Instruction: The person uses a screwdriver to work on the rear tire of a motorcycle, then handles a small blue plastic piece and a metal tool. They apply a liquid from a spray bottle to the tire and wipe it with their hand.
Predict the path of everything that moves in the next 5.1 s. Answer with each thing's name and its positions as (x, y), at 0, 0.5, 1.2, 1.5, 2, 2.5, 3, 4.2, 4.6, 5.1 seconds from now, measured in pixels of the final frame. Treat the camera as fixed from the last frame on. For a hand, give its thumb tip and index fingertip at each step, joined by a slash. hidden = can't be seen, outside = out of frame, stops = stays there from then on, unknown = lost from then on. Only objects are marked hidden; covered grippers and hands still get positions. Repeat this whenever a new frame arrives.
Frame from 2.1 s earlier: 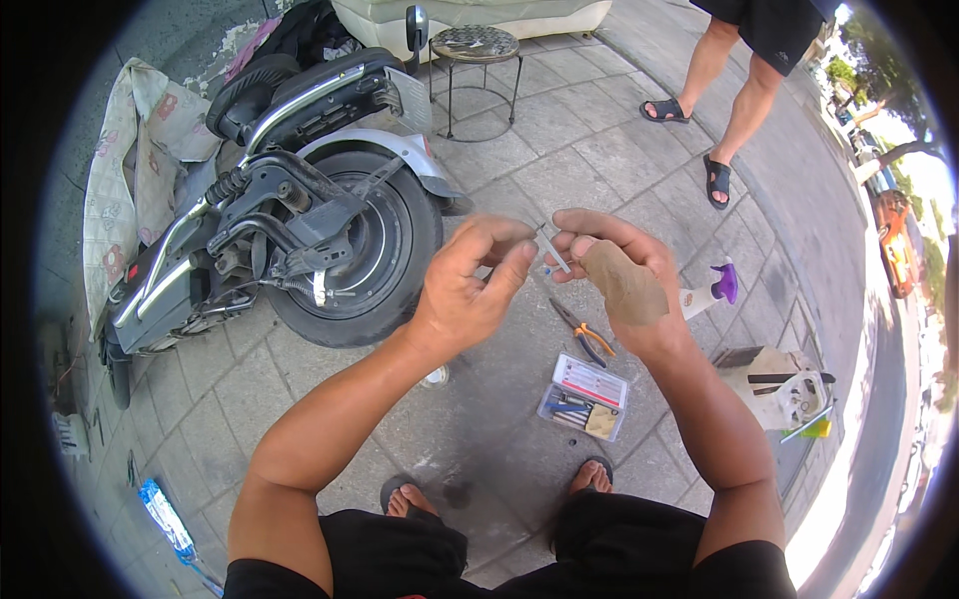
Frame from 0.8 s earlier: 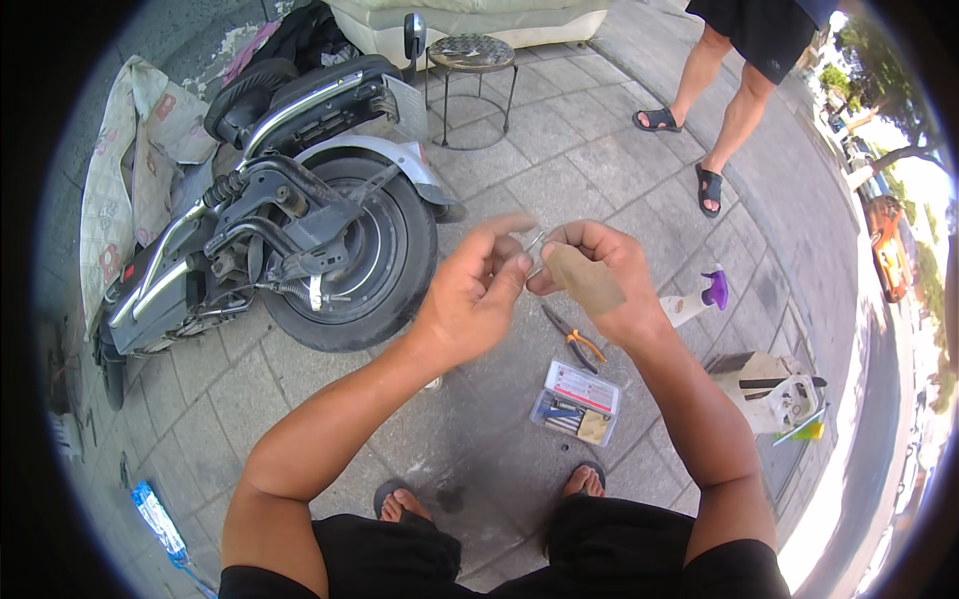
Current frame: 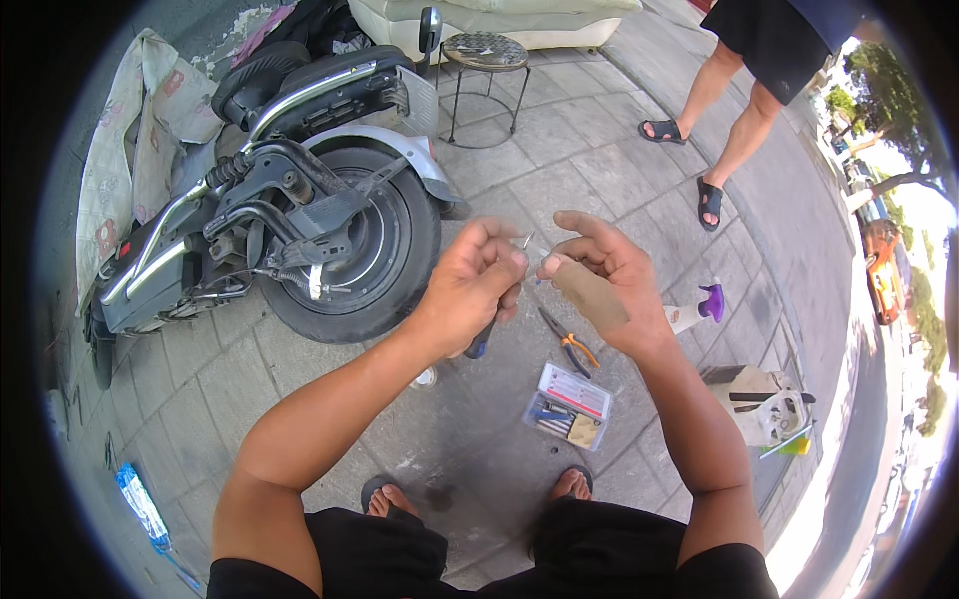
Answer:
black-handled plug insertion tool: (487, 326) (493, 336) (541, 269) (545, 268) (550, 270) (550, 271) (552, 272) (555, 278) (550, 269) (562, 295)
small gray tire plug strip: (535, 258) (551, 261) (556, 265) (559, 262) (563, 260) (563, 263) (565, 264) (567, 271) (566, 264) (570, 292)
left hand: (526, 259)/(525, 236) (538, 268)/(534, 234) (544, 274)/(541, 251) (546, 278)/(542, 262) (551, 280)/(544, 269) (551, 283)/(545, 271) (552, 284)/(546, 272) (554, 291)/(547, 280) (550, 286)/(543, 274) (550, 308)/(546, 300)
right hand: (555, 269)/(552, 234) (568, 269)/(558, 257) (570, 259)/(570, 260) (571, 266)/(572, 266) (574, 267)/(575, 269) (574, 266)/(575, 265) (578, 269)/(579, 269) (575, 273)/(578, 271) (579, 266)/(573, 260) (577, 281)/(579, 288)

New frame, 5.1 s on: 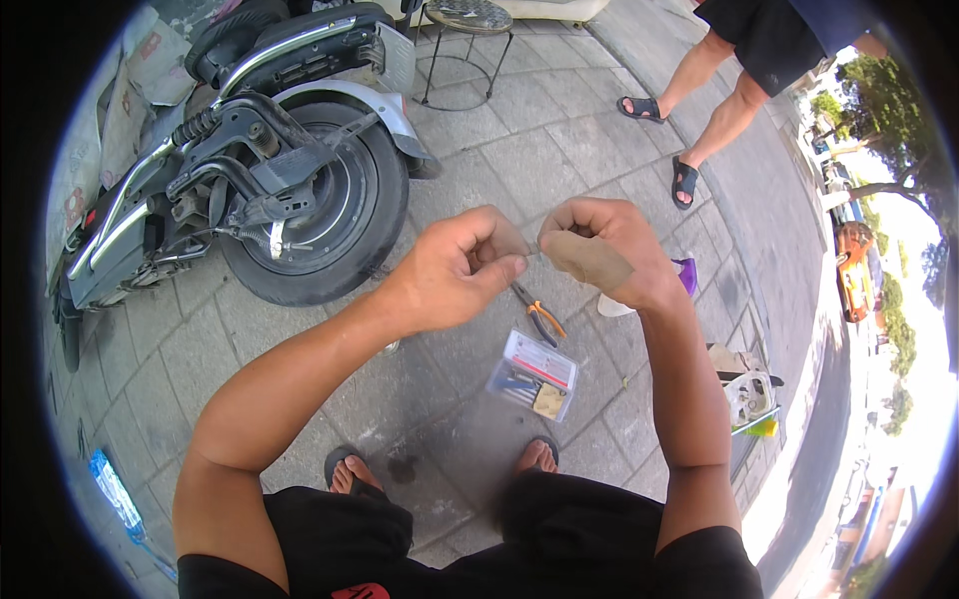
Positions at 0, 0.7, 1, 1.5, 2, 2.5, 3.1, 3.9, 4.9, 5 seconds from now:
black-handled plug insertion tool: (529, 255) (515, 233) (480, 245) (401, 257) (350, 346) (357, 351) (374, 352) (377, 352) (382, 389) (380, 386)
small gray tire plug strip: (538, 252) (524, 222) (482, 161) (389, 250) (341, 305) (362, 321) (385, 326) stops
white bottle cap with brush applicator: hidden hidden hidden (391, 338) (379, 332) (412, 321) (410, 308) (402, 317) stops
left hand: (516, 268)/(512, 259) (513, 246)/(508, 237) (483, 183)/(481, 177) (418, 216)/(432, 221) (378, 353)/(359, 319) (364, 359)/(362, 347) (371, 356)/(374, 358) (376, 361)/(378, 361) (382, 358)/(389, 362) (382, 358)/(388, 363)
right hand: (546, 240)/(548, 247) (546, 215)/(540, 215) (480, 275)/(475, 268) (492, 305)/(493, 285) (382, 349)/(393, 330) (427, 344)/(437, 328) (423, 330)/(436, 313) (416, 337)/(432, 320) (424, 339)/(438, 323) (416, 338)/(432, 323)

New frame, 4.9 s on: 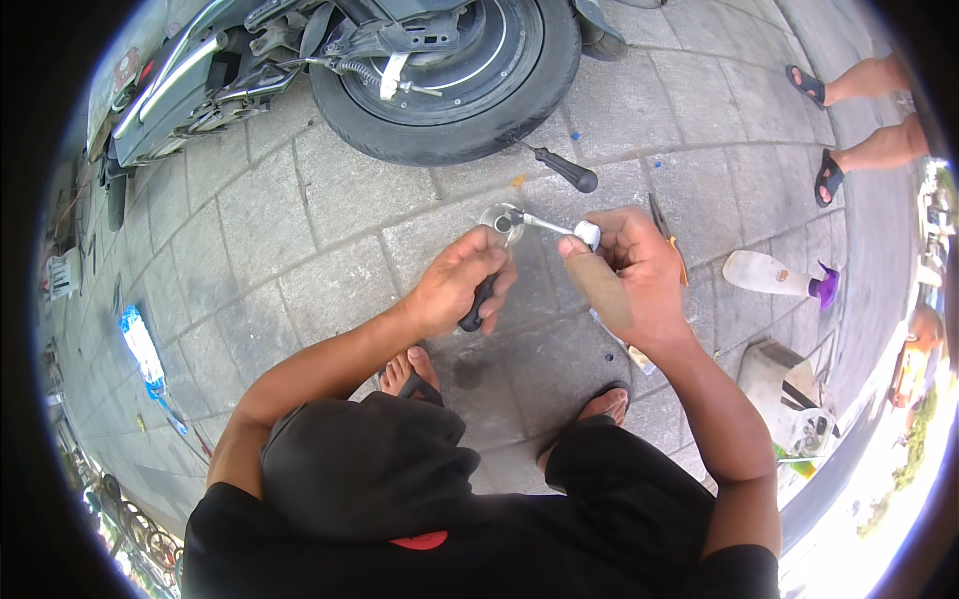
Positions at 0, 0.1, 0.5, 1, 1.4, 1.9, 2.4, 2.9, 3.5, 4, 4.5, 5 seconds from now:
black-handled plug insertion tool: (485, 288) (484, 283) (483, 285) (484, 291) (482, 288) (479, 283) (462, 236) (463, 239) (467, 238) (477, 240) (490, 228) (486, 230)
small gray tire plug strip: (512, 219) (513, 218) (519, 223) (514, 231) (518, 226) (505, 224) (462, 194) (463, 196) (470, 198) (478, 199) (512, 190) hidden
white bottle cap with brush applicator: (584, 234) (577, 230) (601, 231) (574, 242) (596, 232) (581, 238) (503, 222) (498, 216) (491, 216) (508, 221) (522, 219) (526, 222)
left hand: (498, 250)/(504, 257) (497, 250)/(502, 258) (497, 255)/(502, 264) (500, 257)/(505, 266) (496, 255)/(502, 264) (487, 252)/(493, 262) (497, 249)/(479, 213) (498, 246)/(486, 212) (501, 247)/(487, 211) (509, 243)/(496, 214) (519, 245)/(507, 210) (513, 243)/(506, 209)
right hand: (568, 248)/(587, 233) (558, 243)/(580, 230) (577, 248)/(595, 234) (560, 265)/(578, 238) (575, 250)/(593, 232) (562, 258)/(580, 239) (514, 243)/(516, 220) (506, 245)/(524, 227) (533, 241)/(511, 226) (518, 246)/(525, 216) (520, 258)/(531, 203) (509, 254)/(523, 206)

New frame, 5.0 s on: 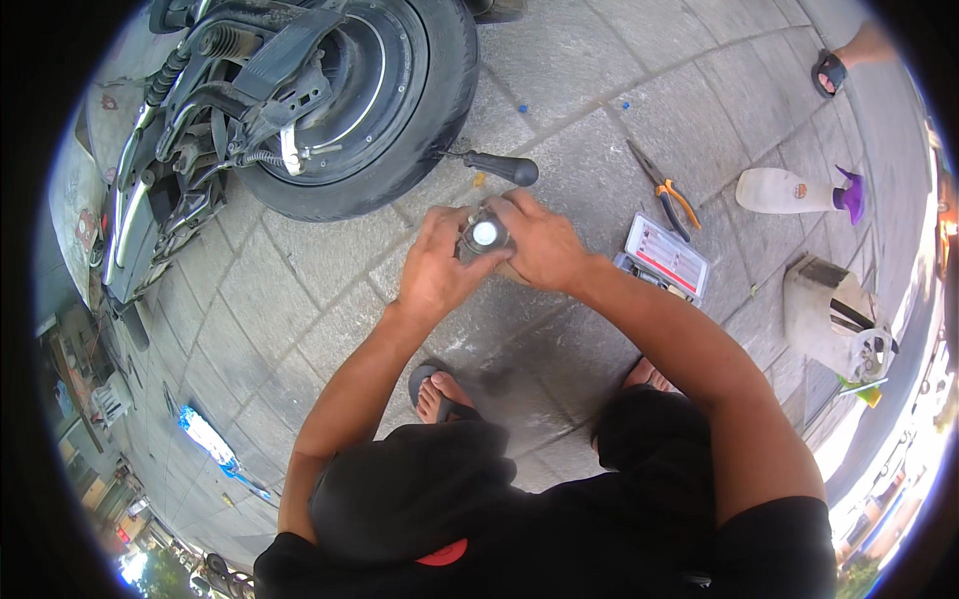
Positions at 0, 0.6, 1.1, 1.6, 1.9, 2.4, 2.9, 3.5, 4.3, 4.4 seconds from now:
black-handled plug insertion tool: (460, 244) (461, 241) (461, 237) (460, 249) (460, 257) (459, 272) (442, 204) (406, 144) (408, 149) (402, 154)
small gray tire plug strip: hidden hidden hidden hidden hidden (442, 199) (402, 132) (377, 92) (379, 97) (371, 103)
small clear glue bottle: (482, 237) (482, 233) (481, 234) (488, 236) (489, 236) (718, 167) (724, 185) stops
white bottle cap with brush applicator: (484, 234) (484, 230) (482, 231) (488, 237) (486, 239) (735, 164) (748, 185) stops
black-handled screwdriver-like reamer: (494, 165) (494, 165) (494, 165) (494, 165) (494, 165) (494, 165) (494, 165) (495, 157) (548, 159) (592, 175)
left hand: (493, 248)/(473, 215) (484, 243)/(477, 216) (498, 244)/(470, 215) (482, 249)/(476, 220) (482, 248)/(482, 216) (460, 253)/(487, 251) (429, 179)/(450, 177) (415, 143)/(413, 140) (414, 150)/(413, 145) (412, 153)/(412, 148)
right hand: (495, 257)/(493, 203) (487, 257)/(490, 201) (491, 255)/(492, 201) (484, 257)/(483, 205) (480, 254)/(484, 199) (704, 176)/(738, 160) (567, 196)/(577, 163) (490, 173)/(513, 178) (549, 169)/(563, 176) (590, 198)/(602, 190)

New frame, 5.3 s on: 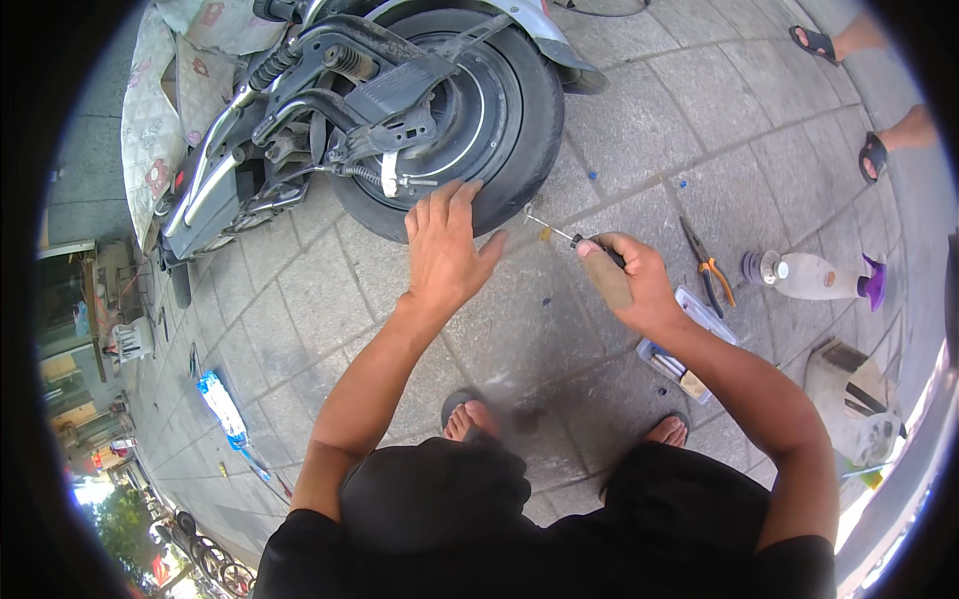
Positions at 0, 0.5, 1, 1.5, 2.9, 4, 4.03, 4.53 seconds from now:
black-handled plug insertion tool: (581, 243) (579, 241) (578, 239) (583, 231) (584, 231) (568, 225) (569, 226) (554, 218)
right hand: (583, 249)/(586, 253) (581, 245)/(582, 251) (580, 241)/(582, 248) (585, 234)/(586, 239) (585, 233)/(588, 239) (567, 223)/(575, 241) (568, 223)/(575, 244) (560, 236)/(559, 214)

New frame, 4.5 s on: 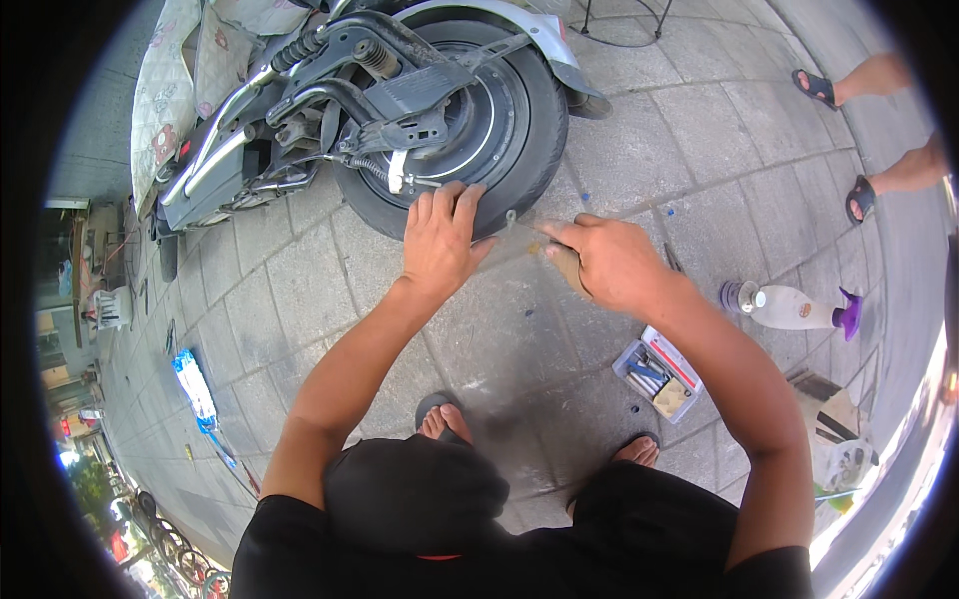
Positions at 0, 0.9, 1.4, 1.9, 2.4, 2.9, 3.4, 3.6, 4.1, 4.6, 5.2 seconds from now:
black-handled plug insertion tool: (545, 234) (533, 261) (523, 252) (520, 254) (518, 253) (510, 260) (521, 254) (522, 254) (516, 255) (523, 260) (504, 261)
small gray tire plug strip: (511, 217) (505, 239) (506, 238) (507, 241) (506, 240) (501, 249) (508, 241) (511, 241) (507, 244) (505, 243) (492, 246)
left hand: (483, 239)/(476, 183) (468, 253)/(475, 200) (472, 236)/(477, 199) (467, 245)/(476, 201) (470, 237)/(476, 200) (471, 238)/(472, 203) (475, 236)/(479, 199) (477, 232)/(479, 198) (474, 233)/(476, 199) (465, 243)/(476, 198) (458, 248)/(470, 205)
right hand: (550, 250)/(550, 230) (539, 289)/(525, 252) (541, 284)/(521, 245) (538, 280)/(518, 246) (534, 283)/(516, 244) (527, 297)/(508, 254) (532, 281)/(517, 245) (531, 283)/(518, 246) (532, 286)/(519, 251) (524, 282)/(513, 248) (514, 287)/(501, 253)

